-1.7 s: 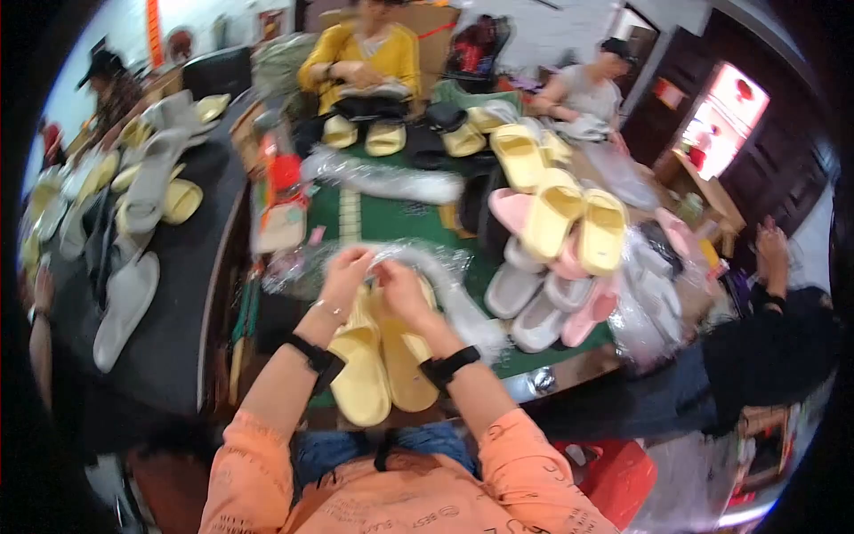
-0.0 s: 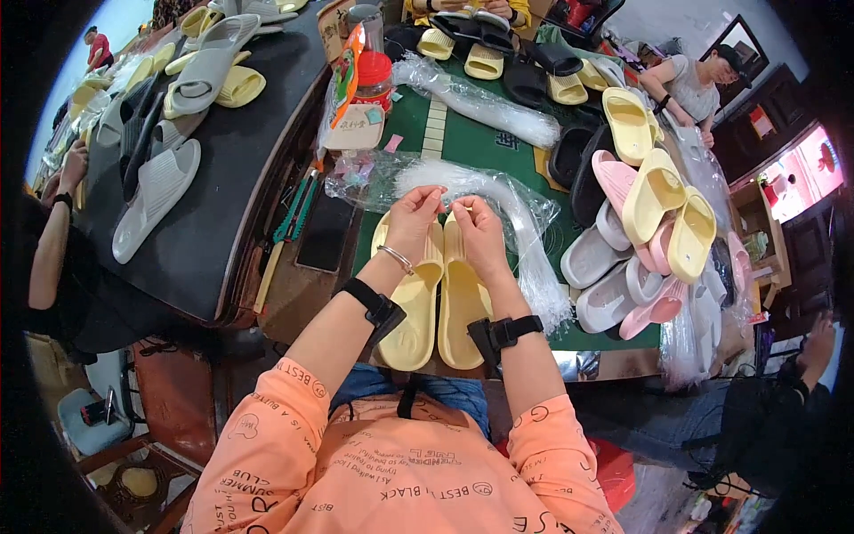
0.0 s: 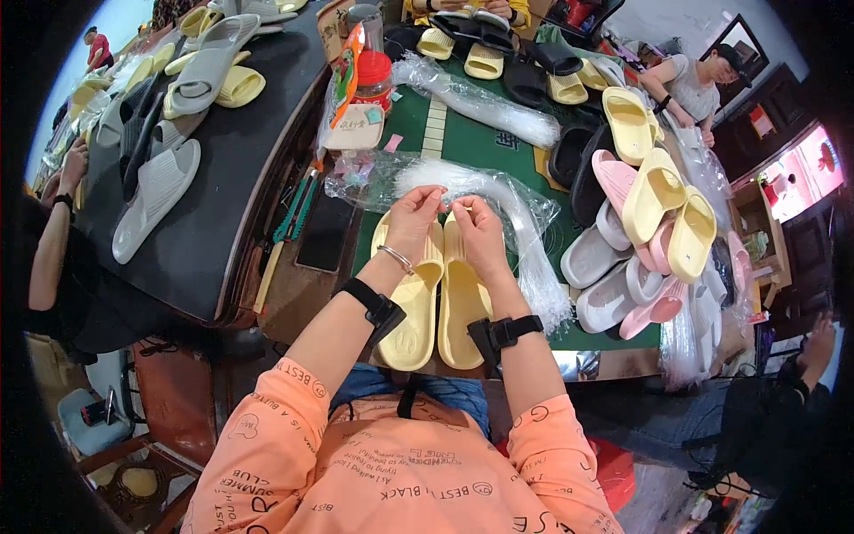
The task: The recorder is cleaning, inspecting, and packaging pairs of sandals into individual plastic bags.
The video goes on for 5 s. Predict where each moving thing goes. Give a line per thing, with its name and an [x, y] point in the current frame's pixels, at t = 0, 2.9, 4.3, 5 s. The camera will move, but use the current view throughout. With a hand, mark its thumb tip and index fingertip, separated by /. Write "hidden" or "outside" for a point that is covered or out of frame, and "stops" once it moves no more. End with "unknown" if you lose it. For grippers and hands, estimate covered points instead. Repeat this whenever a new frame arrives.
yellow slide sandal: [408, 300] [706, 204] [658, 201] [658, 201]
yellow slide sandal: [463, 300] [737, 201] [694, 181] [694, 181]
light gray slide sandal: [211, 64] [235, 62] [478, 253] [508, 279]
light gray slide sandal: hidden [269, 37] [662, 313] [436, 293]
left hand: [439, 194]/[446, 190] [196, 109]/[203, 107] [416, 206]/[412, 212] [411, 253]/[404, 213]
right hand: [456, 206]/[454, 210] [703, 167]/[716, 164] [676, 323]/[668, 296] [455, 282]/[470, 261]

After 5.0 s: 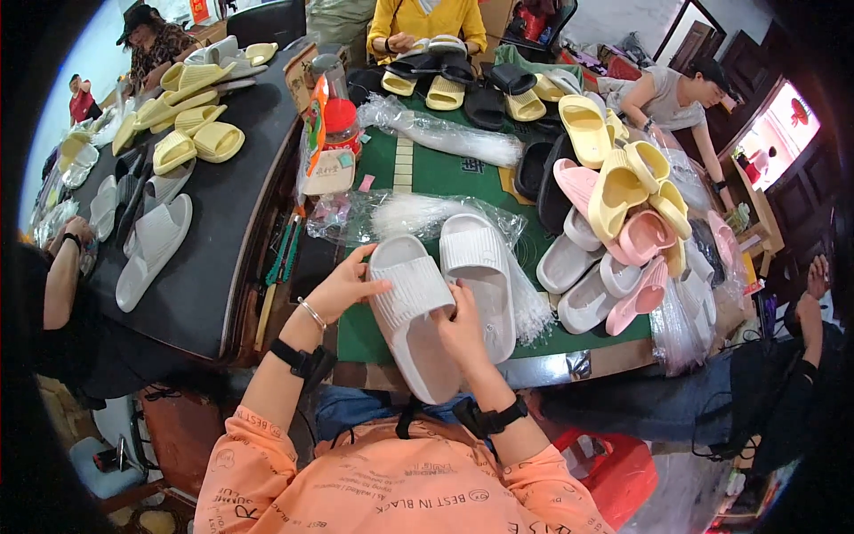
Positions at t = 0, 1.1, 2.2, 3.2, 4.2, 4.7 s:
light gray slide sandal: [415, 315] [396, 285] [396, 285] [394, 300] [393, 309] [393, 309]
thin clear plastic tie: hidden [543, 333] hidden [393, 263] [423, 338] [427, 220]
left hand: [389, 282]/[381, 247] [480, 331]/[502, 313] [512, 326]/[532, 295] [415, 237]/[409, 240] [410, 225]/[408, 217] [421, 201]/[426, 192]
right hand: [435, 305]/[448, 284] [549, 334]/[556, 339] [702, 488]/[693, 486] [388, 268]/[378, 270] [450, 352]/[438, 336] [461, 325]/[458, 316]

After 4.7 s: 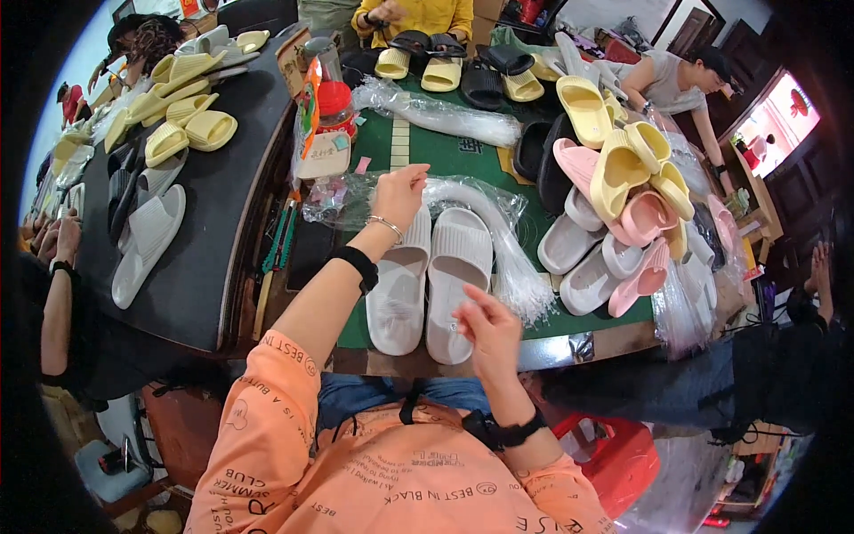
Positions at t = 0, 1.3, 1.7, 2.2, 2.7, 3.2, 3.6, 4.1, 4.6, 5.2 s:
thin clear plastic tie: [430, 200] [450, 223] [448, 219] [438, 204] [448, 204] [431, 197] stops
left hand: [423, 181]/[428, 171] [443, 214]/[461, 204] [444, 217]/[463, 214] [431, 202]/[446, 197] [441, 202]/[445, 199] [419, 194]/[428, 189] [426, 197]/[434, 192] stops
right hand: [467, 306]/[463, 297] [454, 251]/[452, 250] [456, 261]/[450, 260] [431, 209]/[430, 205] [439, 202]/[436, 206] stops

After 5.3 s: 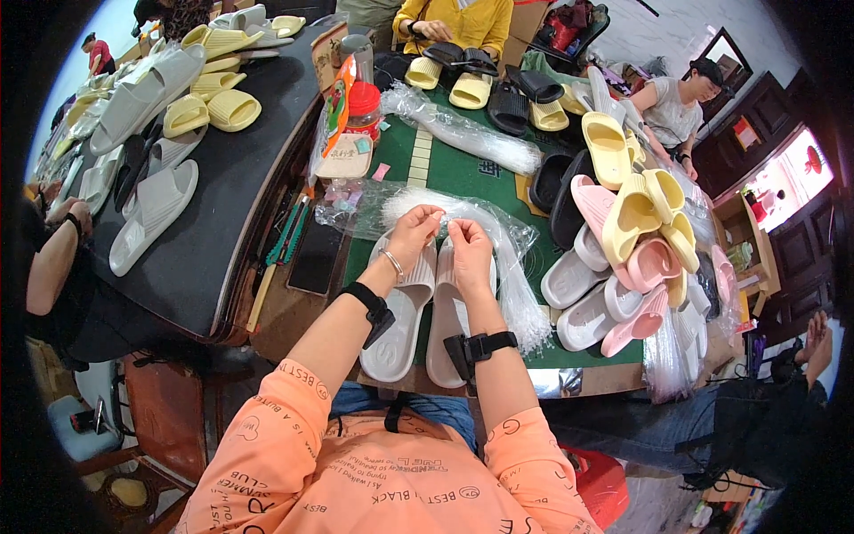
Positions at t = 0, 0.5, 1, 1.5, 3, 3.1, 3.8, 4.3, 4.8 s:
light gray slide sandal: [450, 315] [450, 315] [450, 315] [455, 306] [701, 223] [707, 240] stops
light gray slide sandal: [399, 311] [399, 311] [399, 311] [399, 311] [674, 190] stops
yellow slide sandal: [233, 111] [233, 111] [233, 111] [233, 111] [233, 111] [233, 111] [240, 107] [251, 105] [240, 101]
left hand: [440, 213]/[448, 214] [445, 219]/[445, 221] [447, 223]/[448, 223] [442, 219]/[446, 220] [232, 125]/[231, 130] [243, 121]/[239, 128] [207, 107]/[226, 106] [220, 117]/[228, 119] [209, 124]/[221, 123]
right hand: [453, 224]/[451, 226] [454, 225]/[450, 227] [453, 226]/[450, 228] [448, 305]/[454, 287] [678, 224]/[696, 201] [628, 280]/[641, 253] [474, 355]/[479, 334] [452, 358]/[456, 337] [454, 365]/[456, 345]

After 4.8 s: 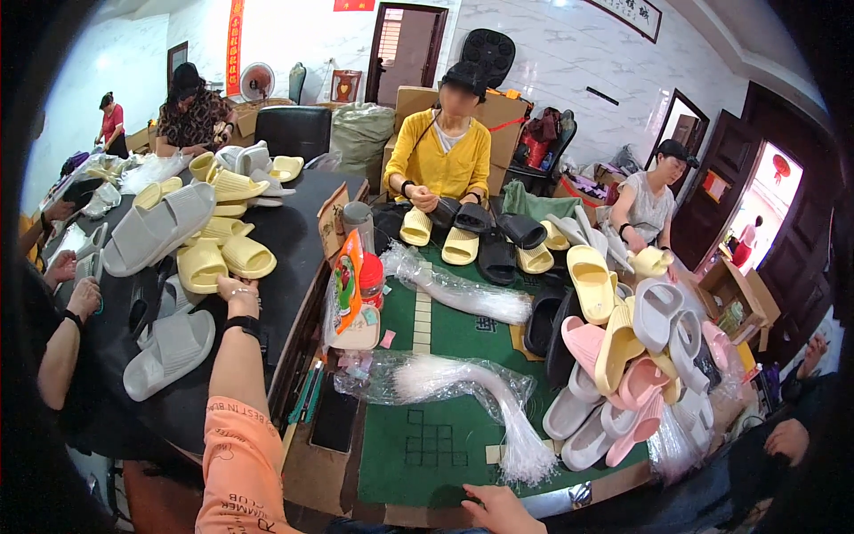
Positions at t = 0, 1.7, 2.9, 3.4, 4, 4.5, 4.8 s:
yellow slide sandal: [201, 264] [182, 347] [418, 422] [414, 415] stops
yellow slide sandal: [247, 256] [285, 340] [467, 423] stops
thin clear plastic tie: hidden hidden hidden hidden [531, 441] [541, 457] [550, 457]
left hand: [217, 273]/[229, 272] [209, 415]/[232, 408] [442, 389]/[446, 372] [441, 456]/[445, 425] [503, 465]/[514, 441] [515, 456]/[525, 428] [517, 441]/[528, 421]
right hand: [471, 503]/[470, 487] [465, 515]/[462, 495] [448, 440]/[456, 430] [526, 445]/[533, 441] [535, 442]/[540, 444] [549, 458]/[551, 460] [554, 460]/[559, 455]

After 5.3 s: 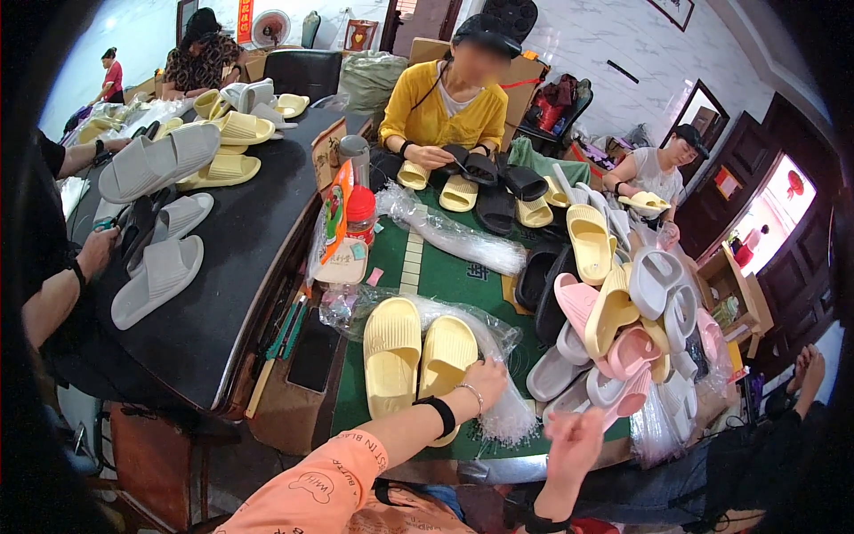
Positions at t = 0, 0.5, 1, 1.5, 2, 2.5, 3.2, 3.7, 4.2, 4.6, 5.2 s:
light gray slide sandal: hidden hidden hidden [300, 221] [305, 219] [305, 221] [269, 205] stops
thin clear plastic tie: [540, 417] [611, 466] [526, 437] [408, 366] [401, 367] [398, 362] [389, 358] [399, 347] [404, 302] [451, 342] [451, 352]
left hand: [493, 385]/[495, 375] [499, 387]/[512, 374] [435, 399]/[457, 396] [419, 318]/[414, 319] [345, 270]/[331, 253] [311, 248]/[303, 246] [372, 292]/[378, 280] [418, 315]/[407, 316] [409, 265]/[406, 281] [452, 325]/[450, 324] [457, 327]/[454, 330]
right hand: [598, 413]/[581, 427] [686, 491]/[668, 492] [577, 425]/[556, 446] [413, 369]/[405, 370] [409, 365]/[400, 368] [406, 361]/[397, 361] [401, 357]/[392, 359] [399, 339]/[390, 336] [442, 415]/[441, 392] [465, 413]/[463, 399] [450, 373]/[447, 376]

